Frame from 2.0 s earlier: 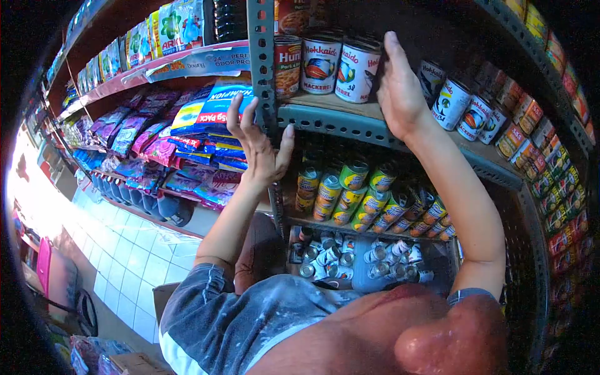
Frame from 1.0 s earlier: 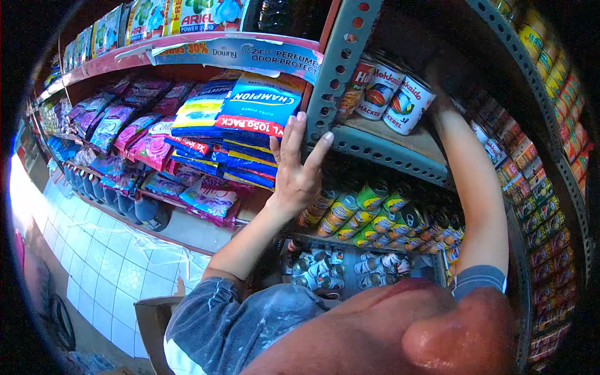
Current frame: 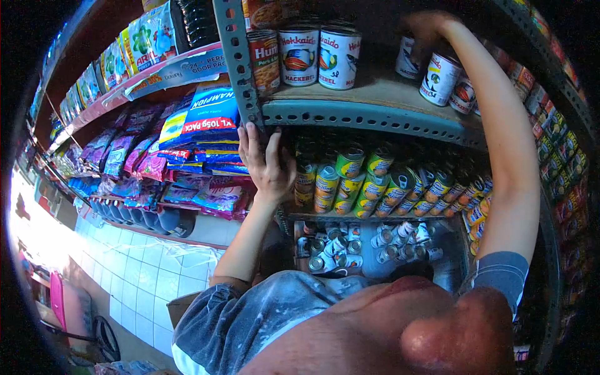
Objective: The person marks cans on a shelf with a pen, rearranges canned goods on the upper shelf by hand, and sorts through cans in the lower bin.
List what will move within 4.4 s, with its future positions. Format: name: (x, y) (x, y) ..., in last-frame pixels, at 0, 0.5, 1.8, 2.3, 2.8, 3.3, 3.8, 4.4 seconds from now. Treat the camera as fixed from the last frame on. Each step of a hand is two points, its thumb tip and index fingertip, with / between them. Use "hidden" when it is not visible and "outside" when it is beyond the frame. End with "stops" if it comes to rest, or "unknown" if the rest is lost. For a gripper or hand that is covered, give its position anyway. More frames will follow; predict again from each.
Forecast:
white Hokkaido mackerel can: (409, 57) (375, 41) hidden hidden hidden hidden hidden hidden
white Hokkaido can with yellow oval: (439, 79) hidden (419, 69) (379, 43) (369, 45) stops
white Hokkaido can with red oval: (463, 95) (463, 95) (463, 95) hidden hidden hidden hidden (440, 80)
left hand: (284, 150)/(276, 129) (287, 154)/(276, 133) (289, 151)/(281, 133) (290, 153)/(280, 134) (288, 151)/(281, 134) (285, 172)/(282, 158) (285, 175)/(287, 163) (287, 176)/(289, 165)
right hand: (413, 59)/(406, 37) (373, 49)/(373, 31) (423, 67)/(402, 37) (382, 35)/(385, 21) (374, 27)/(379, 17) (379, 27)/(381, 12) (419, 19)/(428, 2) (443, 65)/(449, 48)

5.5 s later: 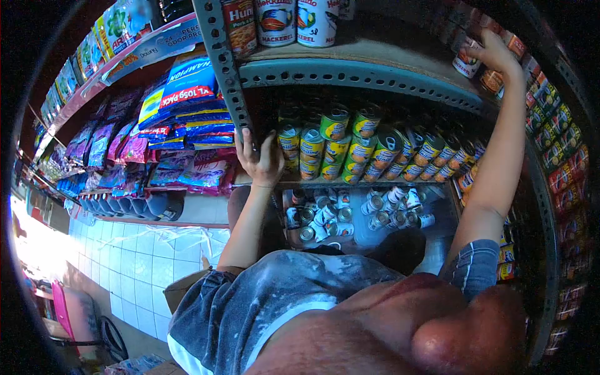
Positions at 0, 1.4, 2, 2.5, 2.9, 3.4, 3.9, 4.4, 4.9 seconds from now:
white Hokkaido can with scuffed label: hidden hidden (374, 224) (374, 224) (375, 222) (373, 217) (377, 219) (367, 213) (367, 213)
left hand: (273, 145)/(273, 134) (270, 145)/(272, 135) (257, 141)/(245, 130) (258, 141)/(244, 129) (259, 143)/(248, 131) (263, 145)/(251, 132) (261, 143)/(248, 132) (259, 147)/(250, 135) (258, 152)/(250, 135)
right hand: (468, 42)/(471, 23) outside (502, 169)/(502, 157) (374, 224)/(380, 212) (375, 223)/(385, 211) (384, 206)/(383, 202) (370, 212)/(382, 207) (364, 205)/(381, 194) (367, 206)/(382, 196)

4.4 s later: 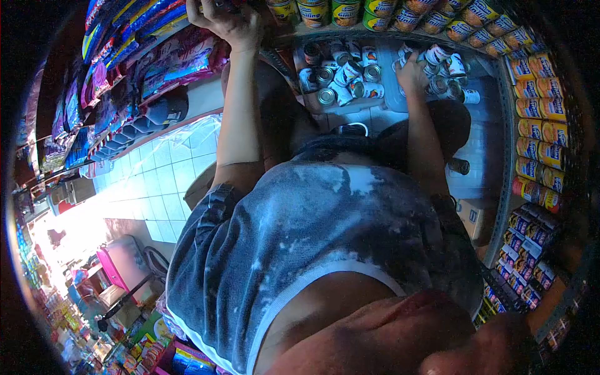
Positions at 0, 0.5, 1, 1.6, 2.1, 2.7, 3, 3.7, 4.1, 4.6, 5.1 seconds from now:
white Hokkaido can with scuffed label: (402, 69) (402, 70) (402, 73) (421, 92) (425, 93) (386, 77) (375, 87) (383, 73) (385, 77) (417, 60) hidden
white Hokkaido can with yellow oval: hidden hidden (411, 64) (410, 54) (398, 53) (350, 39) (346, 43) (350, 41) (357, 44) (359, 43) (353, 56)
left hand: outside (230, 6)/outside outside (354, 35)/outside (395, 58)/(400, 48) (356, 44)/(344, 35) (349, 47)/(339, 38) (350, 45)/(345, 37) (357, 47)/(352, 38) (359, 48)/(353, 37) (346, 59)/(352, 52)
right hand: (396, 63)/(416, 53) (399, 65)/(418, 56) (401, 70)/(414, 58) (426, 56)/(427, 37) (430, 35)/(431, 19) (399, 33)/(404, 25) (371, 71)/(380, 38) (397, 51)/(391, 45) (396, 51)/(395, 43) (425, 40)/(432, 24) unknown

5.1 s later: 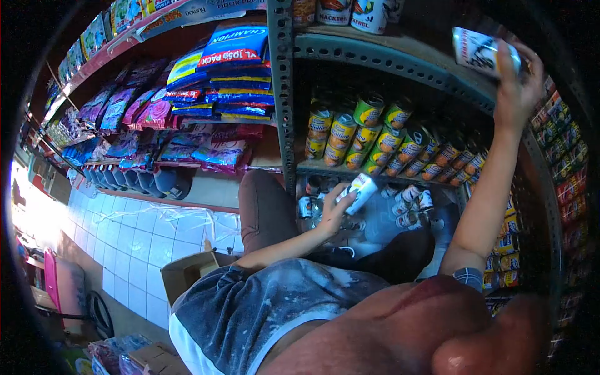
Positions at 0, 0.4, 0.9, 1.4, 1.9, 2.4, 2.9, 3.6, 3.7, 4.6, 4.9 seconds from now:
white Hokkaido can with scuffed label: (484, 53) (411, 18) (402, 17) (388, 18) hidden hidden hidden hidden hidden hidden hidden
white Hokkaido can with yellow oval: (356, 193) (316, 221) (318, 216) (350, 132) (438, 79) (423, 24) (417, 27) (421, 30) (422, 31) hidden hidden
left hand: (352, 194)/(355, 190) (310, 214)/(318, 215) (310, 209)/(321, 209) (349, 155)/(344, 118) (385, 161)/(346, 65) (180, 249)/(139, 132) (170, 230)/(146, 129) (168, 233)/(150, 141) (167, 238)/(148, 146) (165, 241)/(151, 161) (169, 234)/(160, 162)
right hand: (501, 51)/(509, 41) outside (405, 1)/outside (414, 102)/(402, 45) (445, 86)/(457, 33) (420, 18)/(439, 2) (408, 28)/(428, 3) (405, 28)/(421, 5) (407, 27)/(432, 7) (404, 27)/(427, 6) (404, 27)/(424, 8)

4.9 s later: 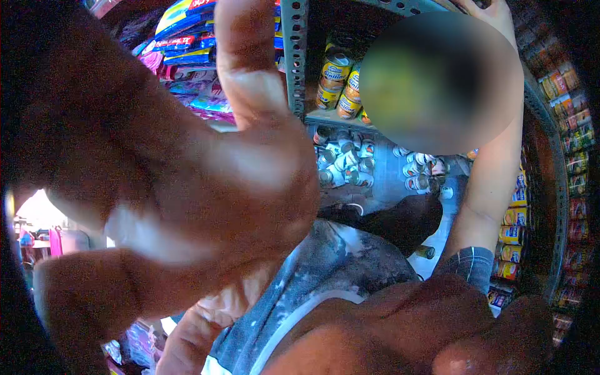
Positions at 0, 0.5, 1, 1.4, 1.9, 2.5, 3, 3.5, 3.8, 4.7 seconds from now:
left hand: (135, 265)/(102, 165) (137, 270)/(107, 178) (129, 315)/(91, 265) (143, 352)/outside (144, 346)/(147, 372) (143, 347)/(156, 374) (146, 350)/outside (161, 336)/(183, 364) (237, 333)/(257, 352) (324, 180)/(328, 147)

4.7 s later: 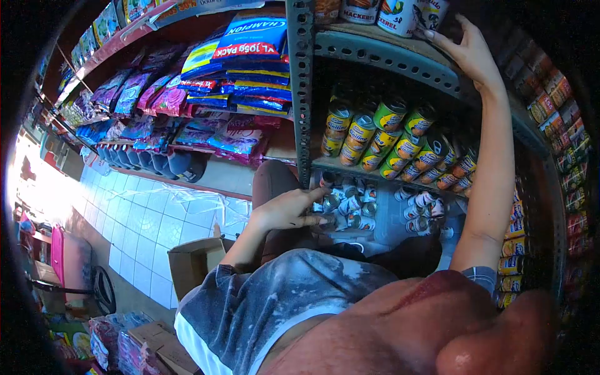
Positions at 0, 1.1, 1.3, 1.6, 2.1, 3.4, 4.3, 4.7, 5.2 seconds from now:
white Hokkaido can with yellow oval: (431, 15) (448, 19) (454, 25) (461, 34) (425, 28) hidden hidden hidden hidden
white Hokkaido can with orange oval: hidden hidden hidden hidden hidden (369, 209) (373, 205) (376, 199) (384, 201)
left hand: (324, 221)/(329, 191) (325, 210)/(330, 181) (320, 210)/(323, 180) (325, 208)/(329, 181) (325, 211)/(325, 180) (298, 195)/(293, 176) stops
right hand: (432, 31)/(452, 15) (443, 22)/(451, 2) (452, 25)/(458, 4) (463, 40)/(465, 8) (430, 17)/outside (363, 227)/(361, 210) (382, 194)/(374, 192) (395, 190)/(376, 187) (398, 191)/(376, 187)

